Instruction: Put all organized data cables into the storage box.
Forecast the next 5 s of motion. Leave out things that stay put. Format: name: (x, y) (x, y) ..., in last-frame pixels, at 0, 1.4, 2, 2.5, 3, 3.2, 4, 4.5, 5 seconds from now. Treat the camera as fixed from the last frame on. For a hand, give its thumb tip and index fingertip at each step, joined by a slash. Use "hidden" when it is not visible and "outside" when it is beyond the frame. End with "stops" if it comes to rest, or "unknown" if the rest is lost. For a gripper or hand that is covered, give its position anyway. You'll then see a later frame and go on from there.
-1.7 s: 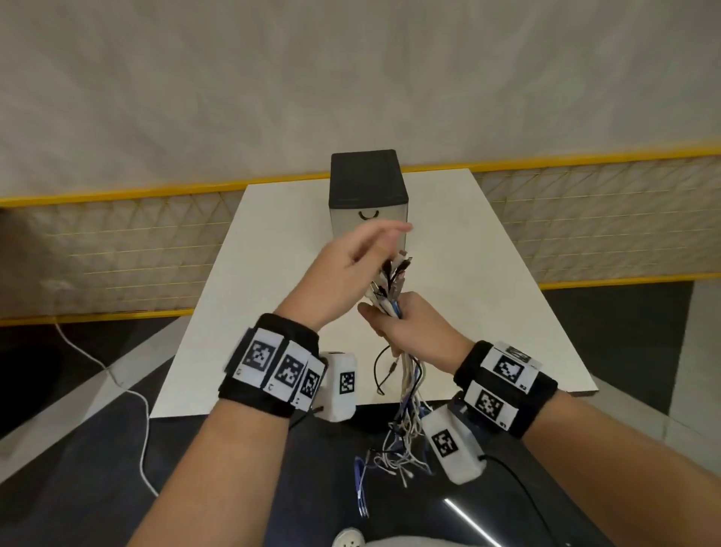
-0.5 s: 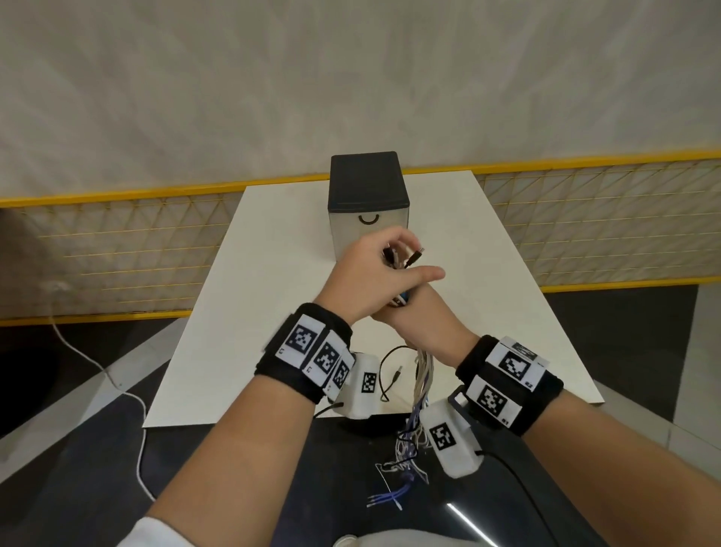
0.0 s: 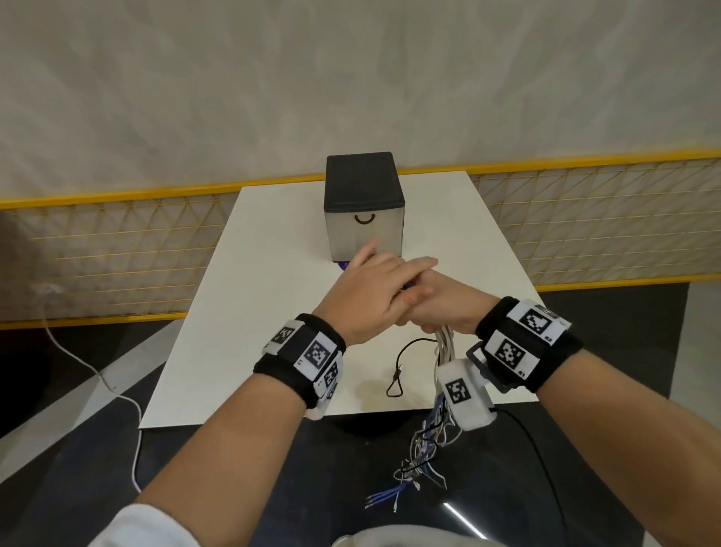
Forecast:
bundle of white, blue and black data cables: (444, 347) (442, 304) (411, 277) (380, 270) (357, 260) (353, 265) (399, 299) (390, 280) (393, 279)
left hand: (428, 282)/(434, 267) (414, 267)/(410, 282) (441, 272)/(417, 261) (388, 243)/(398, 255) (340, 195)/(352, 226) (331, 196)/(346, 219) (403, 325)/(400, 312) (405, 282)/(399, 293) (434, 274)/(417, 274)
right hand: (406, 317)/(407, 304) (421, 305)/(421, 308) (407, 282)/(394, 269) (388, 314)/(385, 267) (387, 328)/(393, 333) (393, 323)/(382, 324) (410, 322)/(402, 283) (437, 302)/(434, 317) (410, 304)/(392, 290)

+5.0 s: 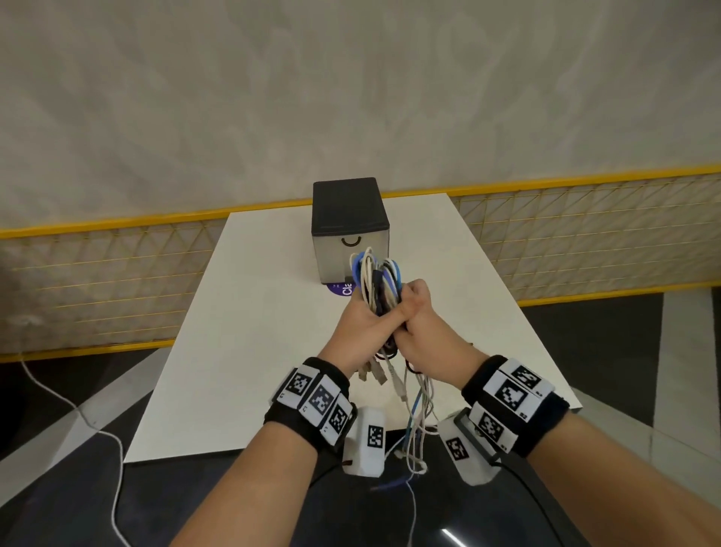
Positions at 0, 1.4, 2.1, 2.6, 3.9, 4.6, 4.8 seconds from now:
bundle of white, blue and black data cables: (380, 299) (321, 304) (361, 320) (355, 315) (333, 289) (355, 316) (366, 318)
left hand: (418, 294)/(403, 293) (356, 296)/(343, 304) (378, 338)/(369, 322) (377, 317)/(367, 311) (362, 285)/(340, 265) (377, 322)/(374, 314) (390, 314)/(385, 301)
right hand: (397, 323)/(379, 310) (389, 337)/(387, 336) (384, 344)/(366, 285) (396, 293)/(386, 300) (387, 336)/(386, 332) (402, 295)/(389, 303) (383, 303)/(367, 300)

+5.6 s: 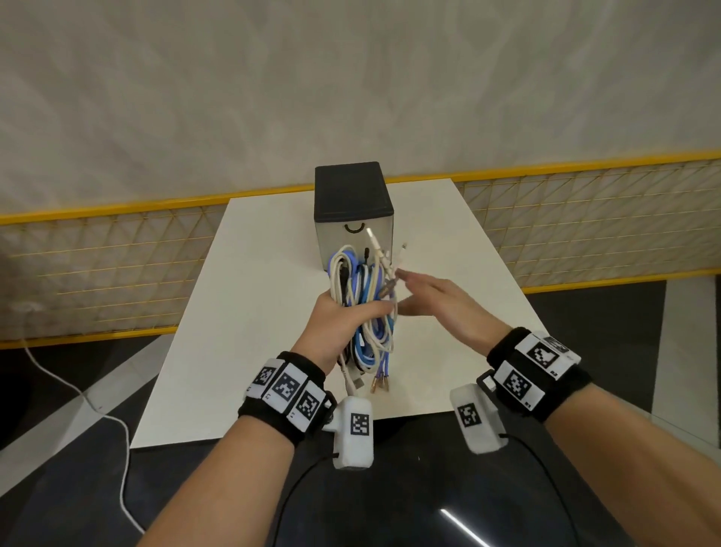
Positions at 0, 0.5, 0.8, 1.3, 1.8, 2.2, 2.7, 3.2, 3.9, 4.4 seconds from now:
bundle of white, blue and black data cables: (365, 305) (347, 299) (360, 299) (357, 295) (335, 283) (307, 254) (289, 208) (288, 188) (362, 250) (363, 276)
translucent storage box drawer with black handle: (354, 238) (354, 238) (354, 238) (354, 238) (354, 238) (354, 238) (355, 235) (358, 239) (365, 263) (363, 262)
left hand: (389, 306)/(386, 291) (371, 303)/(367, 284) (385, 307)/(371, 284) (393, 299)/(369, 274) (365, 290)/(352, 272) (332, 257)/(322, 245) (311, 192)/(296, 198) (310, 175)/(299, 178) (390, 241)/(353, 257) (362, 253)/(346, 264)
right hand: (405, 281)/(388, 274) (400, 282)/(389, 288) (382, 268)/(356, 268) (388, 245)/(346, 258) (362, 240)/(325, 249) (346, 238)/(338, 231) (364, 251)/(358, 246) (367, 255)/(364, 247) (373, 288)/(374, 287) (372, 295)/(373, 287)

